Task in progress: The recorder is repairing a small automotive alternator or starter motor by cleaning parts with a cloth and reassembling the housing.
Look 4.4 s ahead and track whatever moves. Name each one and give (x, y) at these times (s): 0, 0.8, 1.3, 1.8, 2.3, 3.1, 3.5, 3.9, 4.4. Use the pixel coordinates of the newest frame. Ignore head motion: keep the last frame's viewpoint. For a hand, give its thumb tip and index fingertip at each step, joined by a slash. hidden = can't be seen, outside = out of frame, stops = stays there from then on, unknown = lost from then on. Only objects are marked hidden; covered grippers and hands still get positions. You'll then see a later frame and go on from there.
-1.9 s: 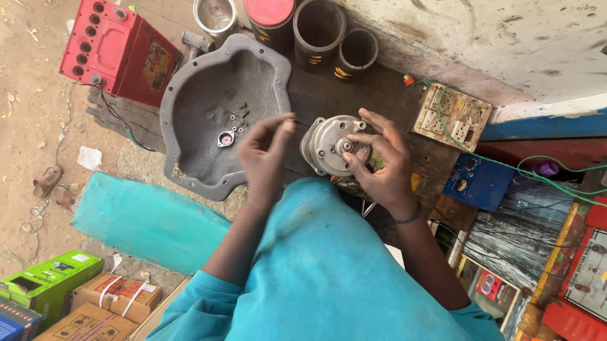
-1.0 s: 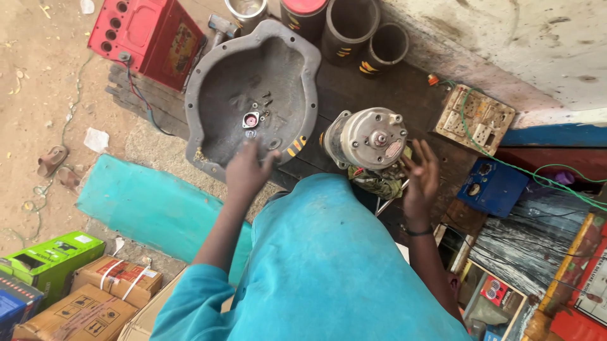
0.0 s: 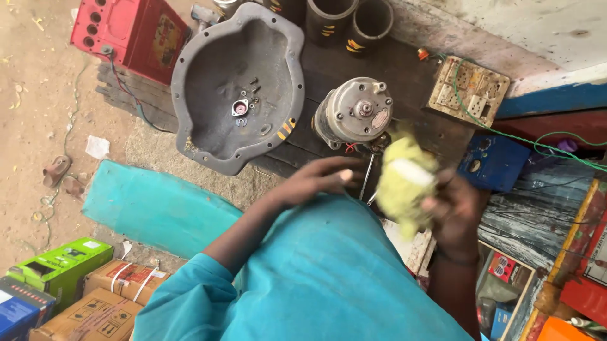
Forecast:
yellow-green cloth: (406, 185) (312, 178) (264, 196) (215, 171) (173, 186) (197, 215) (227, 212) (195, 183) (219, 196)
small flanged metal end cap: (240, 108) (240, 108) (240, 108) (240, 108) (240, 108) (231, 107) (226, 106) (205, 154) (213, 174)
left hand: (346, 173)/(352, 162) (298, 194)/(309, 160) (267, 185)/(287, 176) (192, 171)/(208, 156) (131, 221)/(145, 198) (207, 221)/(215, 202) (226, 209)/(230, 193) (243, 180)/(230, 165) (247, 187)/(239, 172)
right hand: (426, 201)/(429, 181) (352, 167)/(354, 156) (285, 179)/(293, 166) (266, 181)/(258, 167) (258, 185)/(252, 177) (241, 116)/(226, 110) (226, 112)/(217, 103) (217, 142)/(210, 141) (224, 180)/(210, 163)

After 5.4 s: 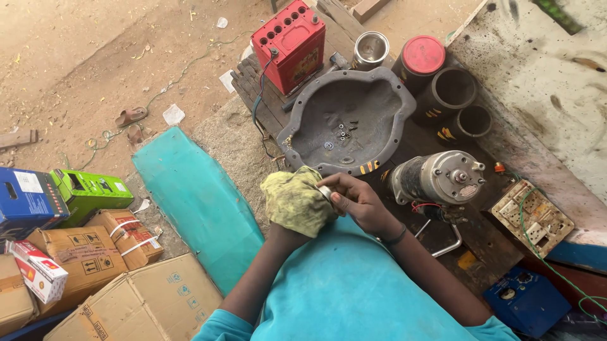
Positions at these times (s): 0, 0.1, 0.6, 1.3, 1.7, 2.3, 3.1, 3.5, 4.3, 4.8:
yellow-green cloth: (297, 200) (296, 200) (292, 190) (334, 202) (331, 203) (327, 193) (316, 195) (312, 210) (314, 201) (314, 195)
small flanged metal end cap: (325, 192) (326, 193) (349, 176) (372, 184) (376, 187) (367, 179) (356, 197) (347, 192) (357, 191) (363, 192)
left hand: (328, 219)/(325, 198) (328, 220)/(323, 199) (315, 197)/(310, 183) (359, 226)/(359, 195) (356, 228)/(365, 198) (342, 213)/(343, 191) (336, 212)/(338, 195) (291, 194)/(322, 181) (337, 235)/(330, 204) (332, 235)/(336, 214)
right hand: (333, 194)/(320, 187) (331, 195)/(321, 191) (367, 170)/(351, 177) (369, 197)/(373, 171) (377, 200)/(376, 180) (369, 191)/(369, 171) (359, 206)/(356, 190) (357, 198)/(352, 187) (365, 197)/(362, 191) (363, 200)/(363, 186)

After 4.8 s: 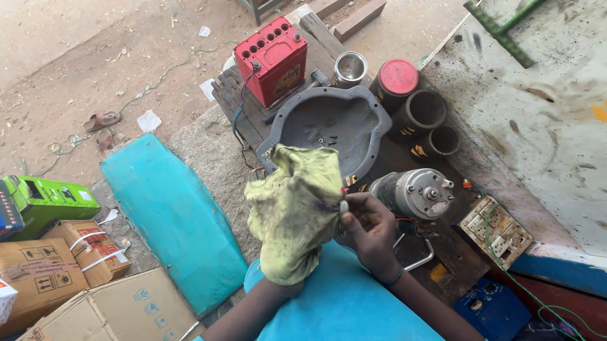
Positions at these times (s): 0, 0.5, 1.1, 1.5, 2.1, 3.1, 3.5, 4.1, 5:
yellow-green cloth: (295, 208) (308, 207) (299, 211) (305, 203) (278, 200) (267, 197) (252, 201) (258, 201) (272, 199)
small flanged metal end cap: (343, 207) (352, 191) (346, 185) (348, 188) (328, 183) (324, 155) (325, 166) (325, 163) (324, 158)
small metal washer: (308, 157) (308, 157) (308, 157) (308, 157) (308, 157) (308, 157) (308, 157) (309, 153) (307, 177)
left hand: (312, 249)/(316, 228) (320, 236)/(313, 211) (320, 241)/(317, 218) (322, 226)/(312, 198) (287, 201)/(287, 188) (254, 211)/(265, 197) (232, 209)/(239, 196) (237, 217)/(244, 202) (260, 199)/(275, 188)
right hand: (344, 215)/(343, 201) (368, 199)/(343, 201) (351, 204)/(342, 201) (364, 193)/(336, 205) (342, 207)/(332, 193) (328, 160)/(329, 151) (335, 166)/(334, 156) (316, 159)/(311, 148) (310, 180)/(316, 173)

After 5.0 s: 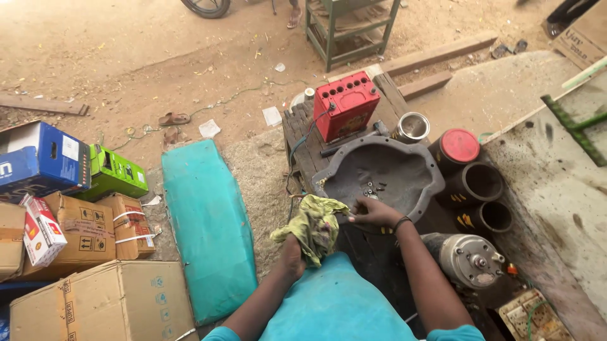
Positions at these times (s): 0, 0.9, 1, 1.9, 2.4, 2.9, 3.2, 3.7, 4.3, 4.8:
yellow-green cloth: (312, 225) (328, 235) (328, 236) (335, 229) (337, 226) (336, 226) (346, 229) stops
left hand: (301, 222)/(317, 216) (329, 233)/(343, 230) (331, 233)/(337, 226) (337, 229)/(342, 222) (329, 226)/(333, 212) (329, 229)/(333, 222) (339, 232)/(346, 224) (344, 232)/(359, 227) (341, 228)/(360, 224) (337, 228)/(357, 223)
right hand: (349, 218)/(356, 214) (337, 261)/(341, 236) (341, 253)/(350, 231) (342, 257)/(347, 237) (365, 240)/(366, 227) (368, 239)/(374, 220) (368, 236)/(371, 224) (358, 247)/(359, 228) (355, 244)/(354, 233) (360, 240)/(362, 238)

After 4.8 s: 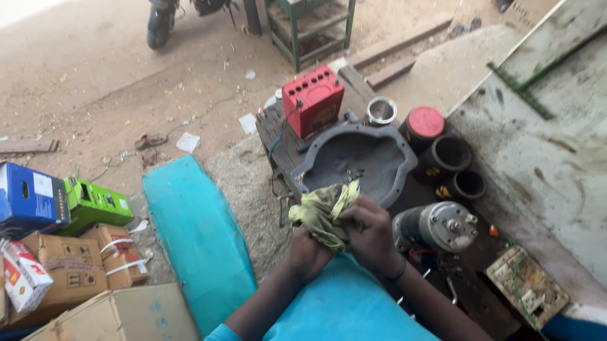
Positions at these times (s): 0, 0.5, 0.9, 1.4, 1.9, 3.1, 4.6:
cylindrical starter motor: (435, 227) (435, 227) (435, 227) (435, 227) (435, 227) (435, 227) (456, 198)
yellow-green cloth: (322, 211) (331, 221) (332, 224) (322, 219) (310, 215) (379, 300) (467, 299)
left hand: (318, 214)/(337, 206) (337, 228)/(348, 212) (333, 221)/(335, 210) (333, 226)/(330, 212) (327, 226)/(334, 215) (376, 257)/(378, 250) (441, 170)/(453, 190)
right hand: (339, 220)/(340, 217) (355, 205)/(357, 204) (369, 217)/(377, 214) (336, 236)/(342, 226) (336, 222)/(341, 216) (430, 311)/(426, 303) (472, 229)/(490, 227)

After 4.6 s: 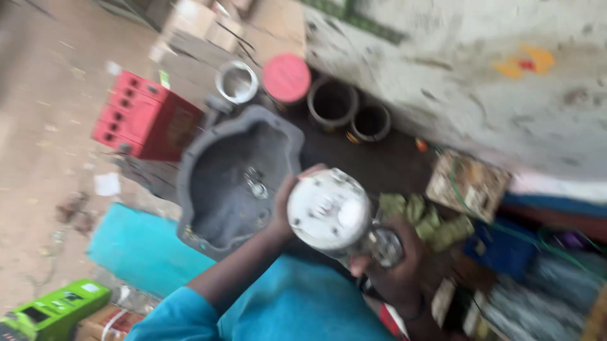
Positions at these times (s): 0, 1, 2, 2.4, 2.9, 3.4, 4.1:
cylindrical starter motor: (334, 218) (327, 222) (350, 221) (350, 224) (347, 216) (348, 219) (348, 222)
left hand: (310, 176)/(338, 186) (303, 230)/(326, 235) (313, 218)/(322, 206) (315, 212)/(326, 198) (308, 209)/(321, 197) (316, 202)/(328, 193) (311, 215)/(320, 203)
right hand: (359, 260)/(387, 223) (329, 228)/(360, 214) (354, 187)/(366, 189) (353, 188)/(356, 181) (350, 179)/(350, 188) (365, 186)/(361, 199) (348, 183)/(348, 196)

